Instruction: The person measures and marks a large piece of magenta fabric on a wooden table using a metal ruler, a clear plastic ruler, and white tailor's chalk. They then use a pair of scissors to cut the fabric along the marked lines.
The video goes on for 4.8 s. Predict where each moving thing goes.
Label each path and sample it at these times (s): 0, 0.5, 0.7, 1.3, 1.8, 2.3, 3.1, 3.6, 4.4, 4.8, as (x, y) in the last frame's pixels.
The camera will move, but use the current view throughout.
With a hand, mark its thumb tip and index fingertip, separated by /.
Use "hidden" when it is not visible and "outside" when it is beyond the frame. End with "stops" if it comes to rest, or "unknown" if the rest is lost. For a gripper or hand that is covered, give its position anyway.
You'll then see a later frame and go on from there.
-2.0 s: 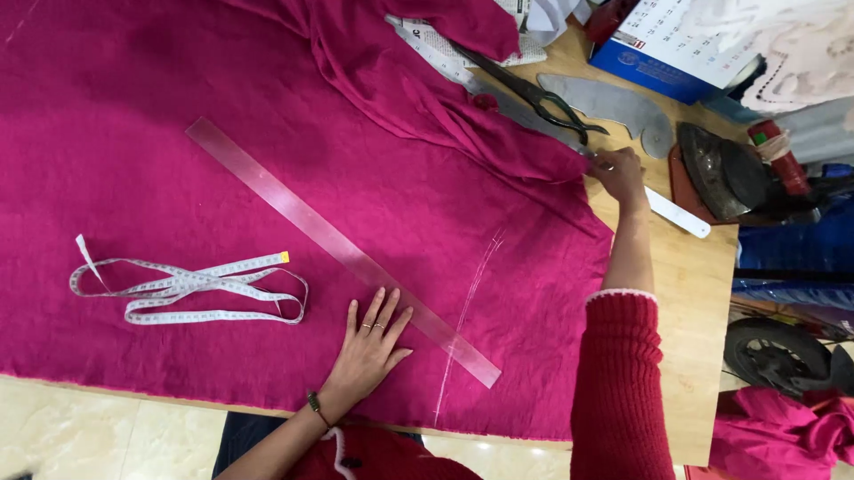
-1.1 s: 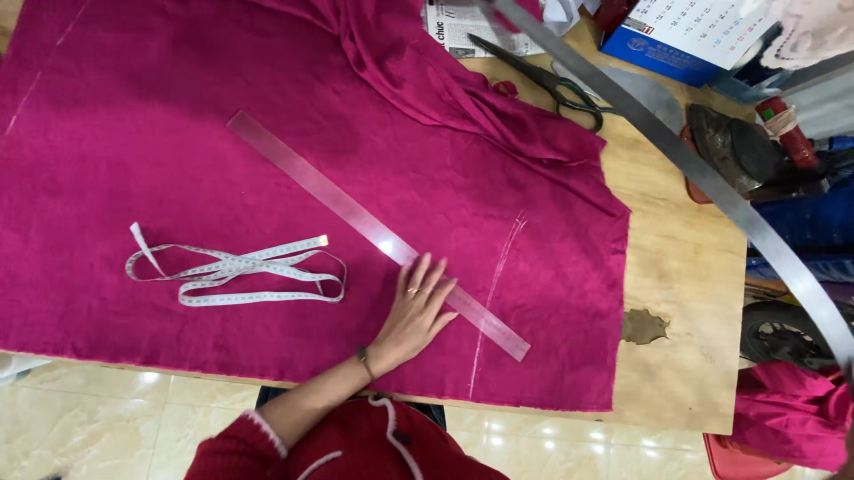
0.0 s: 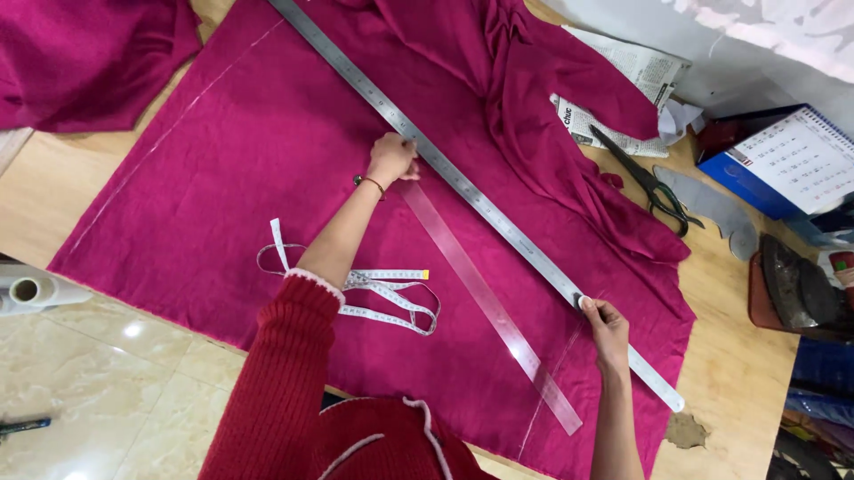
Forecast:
long metal ruler: (470, 195) (469, 194) (474, 198) (447, 166) (451, 165) (445, 158) (455, 167) (456, 162) (439, 146) (451, 156)
white tailor's chalk: (583, 301) (568, 292) (588, 296) (651, 360) (665, 353) (659, 350) (337, 28) (329, 15) (441, 123) (495, 176)
left hand: (417, 141)/(418, 154) (399, 128)/(380, 99) (397, 128)/(381, 104) (390, 123)/(377, 96) (388, 121)/(375, 92) (387, 123)/(374, 93) (370, 98)/(361, 70) (373, 111)/(370, 71) (375, 119)/(375, 78) (422, 133)/(415, 105)
right hand: (583, 297)/(581, 299) (570, 290)/(568, 291) (590, 297)/(589, 302) (657, 359)/(648, 367) (673, 354)/(663, 359) (661, 345)/(660, 352) (334, 24)/(340, 26) (326, 14)/(329, 15) (407, 93)/(410, 94) (494, 176)/(493, 173)

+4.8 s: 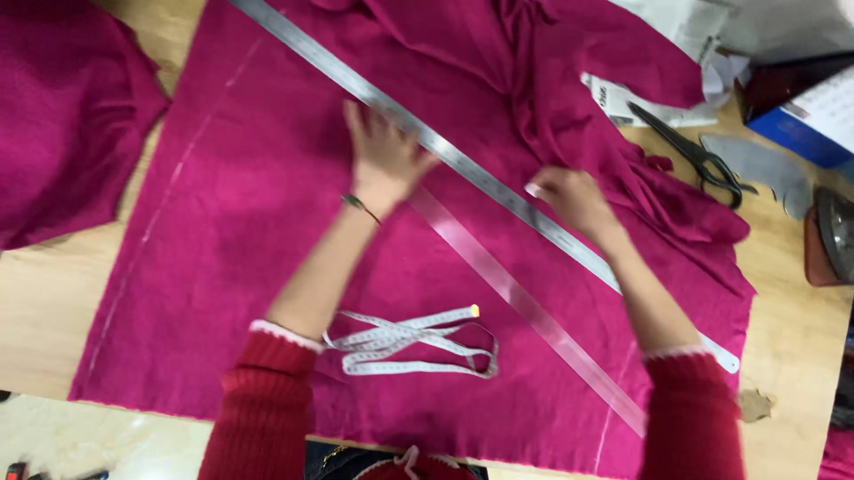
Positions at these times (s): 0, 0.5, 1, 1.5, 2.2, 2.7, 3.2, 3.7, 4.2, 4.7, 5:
long metal ruler: (480, 177) (499, 189) (500, 190) (496, 189) (553, 221) (768, 335) (728, 323) (730, 315) (734, 275) (770, 318) (751, 328)
white tailor's chalk: (532, 189) (596, 246) (619, 261) (718, 337) (740, 439) outside hidden hidden hidden hidden hidden
left hand: (444, 158)/(428, 123) (564, 275)/(550, 235) (630, 328)/(621, 290) (609, 289)/(612, 260) (661, 355)/(679, 333) (613, 371)/(618, 332) (583, 407)/(590, 368) (563, 426)/(567, 384) (567, 422)/(568, 380) (569, 417)/(572, 383) (644, 441)/(647, 409)
right hand: (531, 191)/(529, 186) (593, 249)/(592, 246) (612, 260)/(612, 256) (707, 335)/(708, 331) (714, 409)/(708, 406) outside (770, 443)/(763, 447) (745, 424)/(744, 429) (749, 414)/(747, 420) (798, 427)/(792, 428) (772, 399)/(773, 402)

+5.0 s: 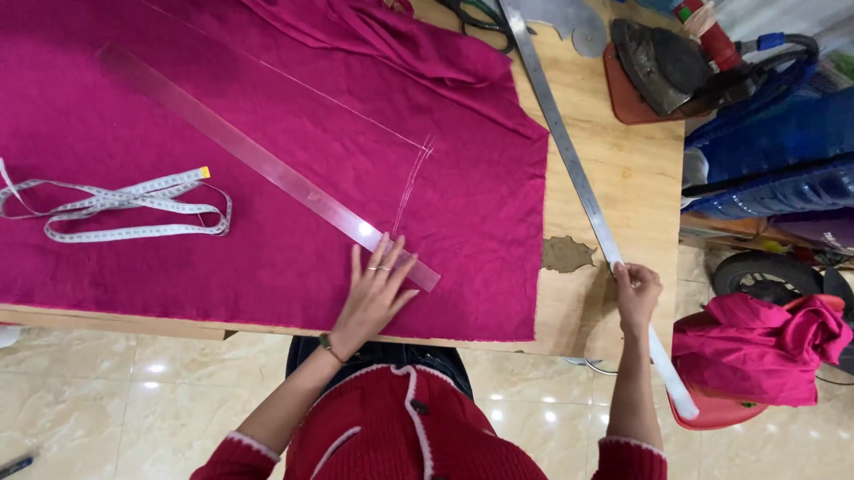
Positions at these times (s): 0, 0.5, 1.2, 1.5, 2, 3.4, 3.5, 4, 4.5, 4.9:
clear plastic ruler: (274, 169) (274, 169) (274, 169) (274, 169) (274, 169) (261, 154) (264, 159) (220, 119) (294, 163) (350, 183)
left hand: (419, 290)/(416, 256) (414, 229)/(412, 202) (404, 180)/(414, 168) (401, 175)/(413, 170) (398, 171)/(407, 168) (377, 197)/(378, 158) (373, 199)/(372, 159) (230, 168)/(216, 148) (276, 184)/(281, 185) (340, 207)/(334, 185)
right hand: (616, 260)/(621, 264) (547, 256)/(567, 255) (530, 215)/(550, 216) (549, 208)/(555, 213) (558, 216)/(562, 218) (400, 275)/(420, 256) (398, 279)/(420, 260) (348, 308)/(349, 305) (594, 242)/(609, 241) (597, 245)/(608, 246)

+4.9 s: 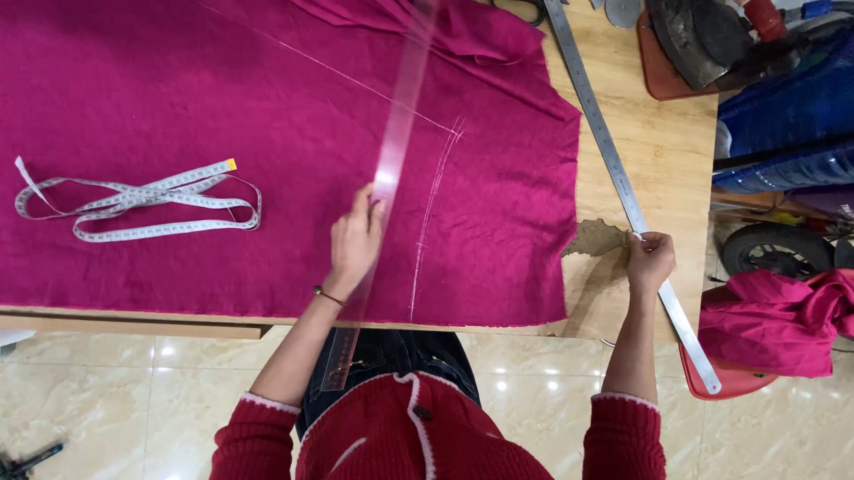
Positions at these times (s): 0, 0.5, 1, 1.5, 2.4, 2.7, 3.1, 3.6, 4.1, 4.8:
clear plastic ruler: (387, 180) (413, 201) (416, 210) (416, 210) (420, 209) (420, 211) (420, 210) (421, 212) (425, 207) (429, 204)
white tailor's chalk: (638, 237) (508, 164) (462, 127) (458, 123) (455, 135) (441, 169) (444, 178) (439, 173) (438, 190) (447, 184)
left hand: (381, 206)/(374, 184) (409, 220)/(411, 188) (409, 225)/(410, 191) (406, 225)/(407, 192) (410, 226)/(409, 193) stops
right hand: (631, 233)/(643, 234) (511, 165)/(513, 159) (462, 122)/(464, 116) (461, 119)/(460, 113) (457, 133)/(456, 127) (445, 169)/(442, 165) (446, 175)/(445, 171) (442, 170)/(440, 166) (443, 188)/(440, 178) (450, 180)/(449, 169)

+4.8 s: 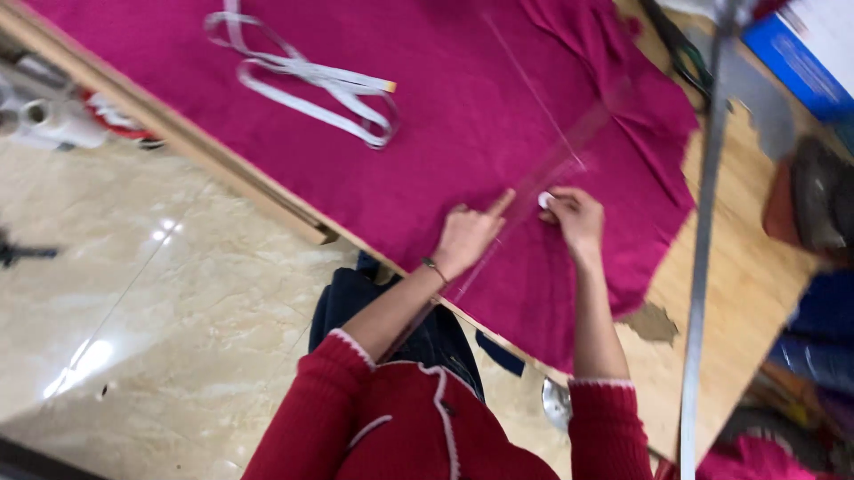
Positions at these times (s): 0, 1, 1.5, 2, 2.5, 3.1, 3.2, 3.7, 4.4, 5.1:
clear plastic ruler: (507, 213) (509, 210) (511, 204) (506, 206) (508, 205) (508, 202) (507, 204) (506, 203) (492, 164) (379, 45)
white tailor's chalk: (544, 200) (532, 202) (484, 257) (517, 212) (508, 232) (475, 278) (492, 253) (454, 292) (461, 346) (428, 267)
left hand: (500, 220)/(512, 191) (498, 220)/(510, 191) (499, 220)/(508, 190) (498, 220)/(508, 190) (500, 220)/(507, 189) (499, 219)/(506, 189) (499, 219)/(506, 188) (498, 217)/(506, 187) (485, 178)/(487, 137) (392, 107)/(401, 117)
right hand: (548, 199)/(551, 189) (534, 202)/(534, 196) (492, 250)/(491, 242) (519, 213)/(520, 206) (510, 233)/(511, 227) (481, 275)/(479, 267) (496, 254)/(495, 247) (457, 299)/(454, 290) (463, 348)/(461, 340) (431, 265)/(430, 268)

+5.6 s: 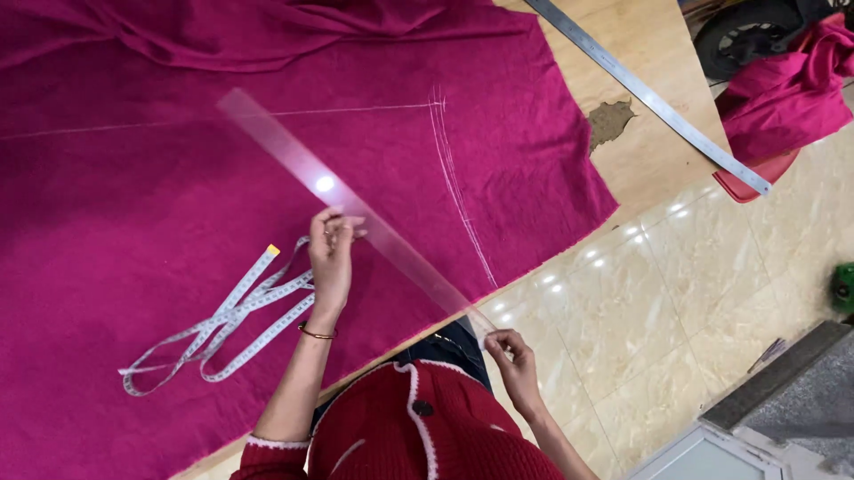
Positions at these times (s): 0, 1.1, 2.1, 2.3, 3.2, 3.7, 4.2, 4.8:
clear plastic ruler: (358, 213) (421, 196) (443, 205) (442, 204) (441, 205) (354, 180) outside outside
white tailor's chalk: hidden hidden (444, 131) (444, 146) (447, 60) (465, 336) (235, 381) (70, 371)
left hand: (346, 222)/(342, 211) (413, 173)/(410, 172) (433, 165)/(427, 166) (437, 164)/(429, 165) (428, 165)/(426, 165) (358, 188)/(357, 195) (101, 316)/(116, 299) outside
right hand: (487, 341)/(485, 347) (503, 320)/(502, 313) (445, 133)/(445, 125) (445, 148)/(445, 140) (450, 61)/(455, 50) (467, 331)/(468, 327) (237, 382)/(239, 376) (71, 366)/(73, 362)

